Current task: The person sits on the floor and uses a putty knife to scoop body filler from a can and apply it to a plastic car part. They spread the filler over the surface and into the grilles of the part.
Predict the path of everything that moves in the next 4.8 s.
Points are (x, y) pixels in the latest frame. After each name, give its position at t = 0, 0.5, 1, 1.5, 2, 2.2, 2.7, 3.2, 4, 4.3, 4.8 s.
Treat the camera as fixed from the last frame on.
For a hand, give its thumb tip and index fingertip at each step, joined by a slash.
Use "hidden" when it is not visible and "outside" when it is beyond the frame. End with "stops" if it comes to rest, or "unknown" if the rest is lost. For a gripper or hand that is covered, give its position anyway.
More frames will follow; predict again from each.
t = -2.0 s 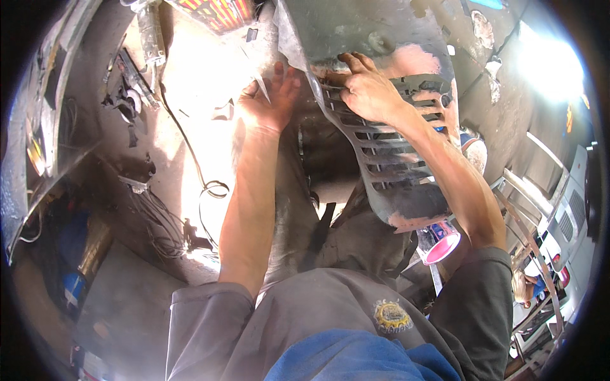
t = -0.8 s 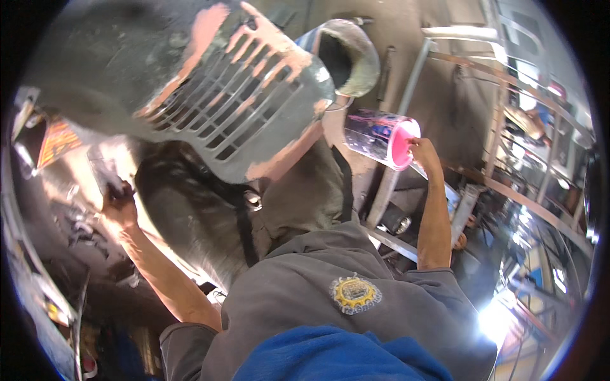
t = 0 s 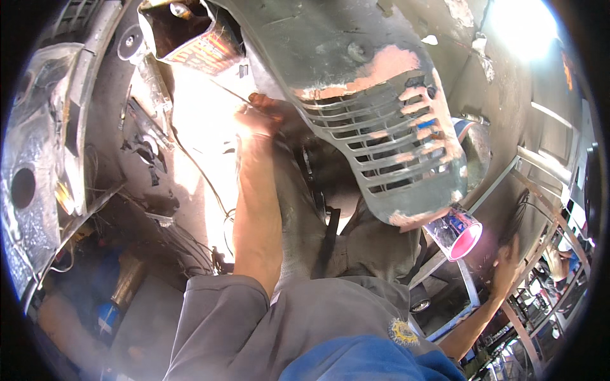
larger flat metal filler spreader: (232, 92) (248, 93) (253, 91) (251, 89) (253, 82) (254, 84) (258, 83) (257, 83) hidden hidden hidden
smaller flat metal filler spreader: (243, 124) (274, 121) (278, 123) (281, 128) (286, 129) (286, 127) (287, 127) hidden hidden hidden hidden
left hand: (240, 98)/(251, 95) (260, 95)/(285, 82) (258, 95)/(281, 85) (256, 97)/(283, 90) (267, 102)/(291, 93) (264, 102)/(285, 89) (264, 99)/(286, 90) (265, 99)/(285, 88) (270, 99)/(290, 90) stops
right hand: (504, 248)/(513, 234) (344, 115)/(321, 85) (343, 102)/(334, 86) (348, 106)/(340, 96) (314, 112)/(309, 100) (335, 111)/(321, 93) (332, 106)/(321, 89) (352, 109)/(336, 89) (329, 108)/(315, 93) (321, 106)/(317, 90) (349, 100)/(336, 82)

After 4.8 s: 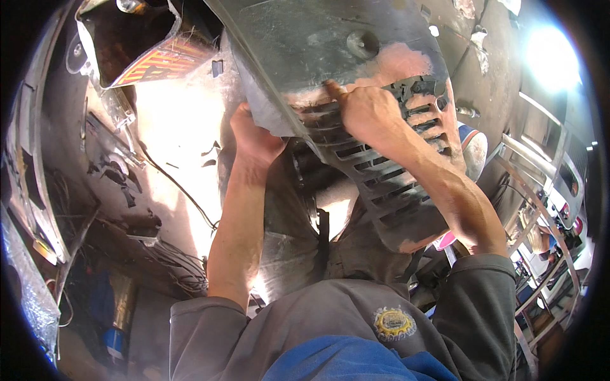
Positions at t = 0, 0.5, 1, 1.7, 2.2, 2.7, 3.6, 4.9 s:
larger flat metal filler spreader: hidden hidden hidden hidden (247, 84) (259, 87) hidden hidden
smaller flat metal filler spreader: hidden hidden hidden hidden (274, 119) (286, 135) hidden hidden
right hand: (350, 103)/(333, 80) (345, 128)/(330, 105) (330, 125)/(314, 101) (336, 123)/(316, 99) (376, 118)/(358, 87) (352, 113)/(341, 102) (328, 111)/(321, 96) (359, 119)/(346, 101)

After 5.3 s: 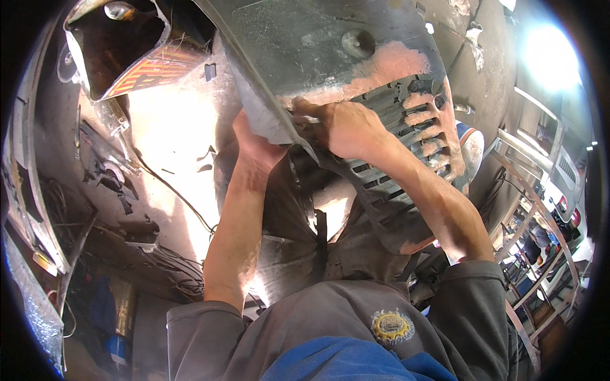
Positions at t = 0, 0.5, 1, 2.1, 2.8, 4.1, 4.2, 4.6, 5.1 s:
left hand: (256, 104)/(280, 96) (247, 98)/(278, 93) (258, 103)/(278, 96) (259, 103)/(276, 95) (258, 102)/(279, 92) (191, 137)/(204, 120) (210, 111)/(222, 94) (238, 94)/(258, 76) (260, 98)/(285, 78)
right hand: (327, 126)/(302, 108) (334, 112)/(321, 99) (354, 116)/(334, 91) (363, 126)/(348, 96) (400, 117)/(397, 91) (471, 252)/(469, 249) (460, 267)/(463, 263) (493, 197)/(501, 188) (352, 110)/(347, 98)

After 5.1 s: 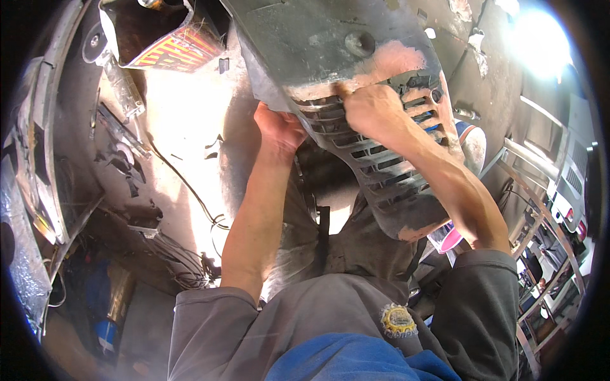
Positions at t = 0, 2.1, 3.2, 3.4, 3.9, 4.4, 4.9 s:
left hand: (269, 92)/(293, 75) (269, 94)/(294, 80) (270, 92)/(294, 78) (270, 93)/(294, 78) (260, 94)/(282, 85) (256, 83)/(281, 84) (257, 86)/(282, 88)
right hand: (354, 106)/(351, 95) (351, 129)/(349, 97) (353, 119)/(360, 94) (351, 119)/(356, 93) (336, 133)/(325, 102) (324, 110)/(311, 109) (321, 109)/(318, 108)

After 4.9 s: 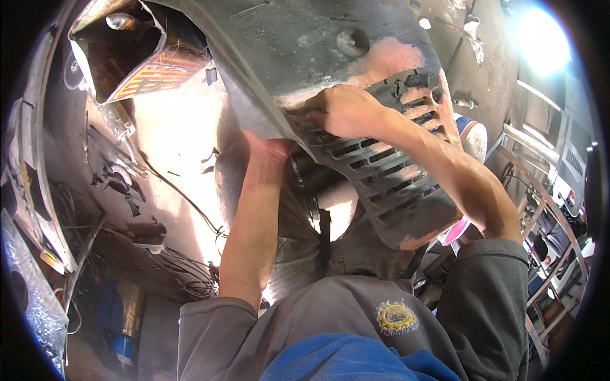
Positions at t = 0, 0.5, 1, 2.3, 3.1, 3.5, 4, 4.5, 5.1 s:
left hand: (247, 95)/(273, 94) (243, 102)/(268, 95) (251, 100)/(273, 89) (254, 105)/(270, 88) (255, 106)/(270, 93) (255, 104)/(271, 88) (254, 107)/(271, 93) (257, 103)/(276, 85) (257, 102)/(276, 87)
right hand: (316, 115)/(312, 113) (322, 129)/(305, 109) (316, 143)/(314, 111) (336, 120)/(322, 101) (338, 133)/(314, 101) (331, 122)/(309, 95) (322, 118)/(298, 93) (370, 121)/(350, 85) (353, 105)/(335, 77)

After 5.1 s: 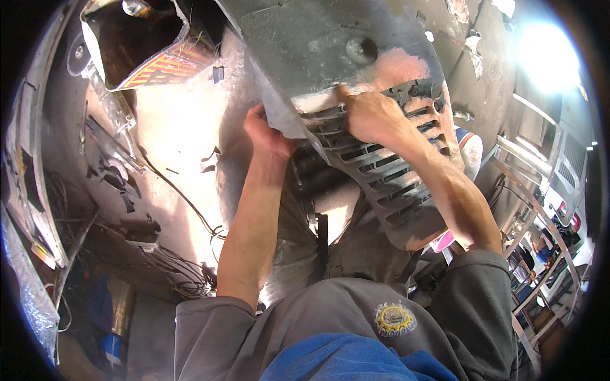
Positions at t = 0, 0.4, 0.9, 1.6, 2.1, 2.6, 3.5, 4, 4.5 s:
larger flat metal filler spreader: hidden hidden hidden (207, 172) (230, 293) (241, 337) (313, 242) (325, 287) (183, 344)
smaller flat metal filler spreader: hidden hidden hidden hidden (253, 299) (262, 337) (303, 272) (393, 268) (212, 333)
left hand: (262, 103)/(282, 89) (261, 102)/(281, 87) (257, 100)/(277, 84) (202, 157)/(213, 141) (227, 320)/(223, 313) (240, 360)/(235, 354) (284, 272)/(273, 249) (313, 299)/(308, 287) (215, 364)/(165, 313)
right hand: (357, 112)/(341, 84) (362, 116)/(346, 90) (364, 125)/(356, 96) (487, 242)/(488, 230) (394, 216)/(400, 200) (389, 199)/(397, 191) (383, 294)/(373, 273) (400, 276)/(404, 262) (243, 328)/(228, 340)

